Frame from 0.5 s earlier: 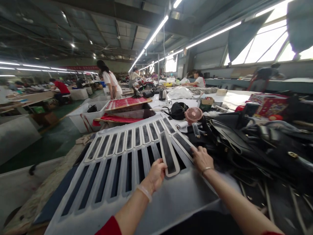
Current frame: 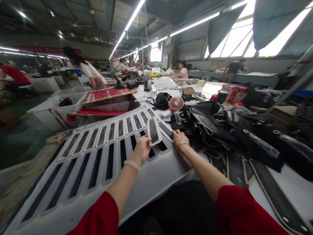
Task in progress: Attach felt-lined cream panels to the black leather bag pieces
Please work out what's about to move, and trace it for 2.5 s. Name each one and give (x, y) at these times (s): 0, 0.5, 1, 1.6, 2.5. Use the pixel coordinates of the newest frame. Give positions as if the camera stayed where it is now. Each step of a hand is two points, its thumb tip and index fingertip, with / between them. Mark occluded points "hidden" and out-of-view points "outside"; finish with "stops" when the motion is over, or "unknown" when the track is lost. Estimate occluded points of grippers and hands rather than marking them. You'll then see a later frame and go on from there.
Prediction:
felt-lined cream panel with black flap: (154, 131) (145, 125) (228, 200) hidden outside
left hand: (148, 131)/(150, 132) (147, 144)/(144, 134) outside outside outside
right hand: (172, 139)/(173, 136) (171, 133)/(170, 133) outside/(224, 172) unknown

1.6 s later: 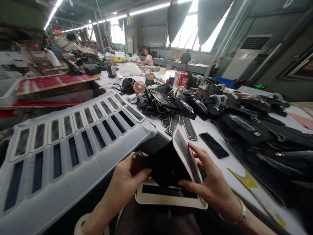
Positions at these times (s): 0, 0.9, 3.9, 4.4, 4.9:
black leather bag with cream-rimmed base: (169, 196) (163, 196) (168, 186) (169, 184) (169, 187)
felt-lined cream panel with black flap: (188, 160) (176, 180) (172, 186) stops
left hand: (149, 168)/(147, 159) (145, 188)/(147, 181) (136, 180)/(144, 175) unknown
right hand: (181, 176)/(189, 144) (184, 194)/(171, 170) (151, 198)/(145, 193) (161, 194)/(152, 189) (159, 202)/(149, 194)

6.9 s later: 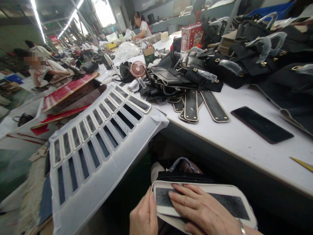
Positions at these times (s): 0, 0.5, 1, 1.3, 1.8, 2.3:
left hand: (154, 197)/(155, 185) (151, 193)/(155, 186) (148, 190)/(155, 182) (150, 188)/(157, 179) (154, 188)/(158, 178) (154, 188)/(158, 176)
right hand: (185, 226)/(169, 206) (186, 225)/(170, 208) (184, 223)/(170, 208) (183, 222)/(171, 207) (182, 222)/(167, 203) (183, 218)/(166, 201)

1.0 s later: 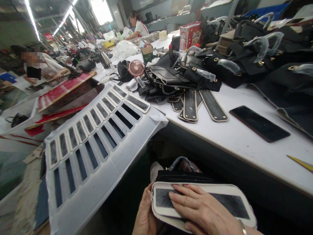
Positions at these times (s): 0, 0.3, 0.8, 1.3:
left hand: (148, 190)/(155, 183) (150, 189)/(156, 179) (154, 189)/(158, 178) (154, 188)/(158, 176)
right hand: (185, 223)/(171, 208) (184, 223)/(171, 207) (183, 222)/(167, 204) (184, 219)/(166, 202)

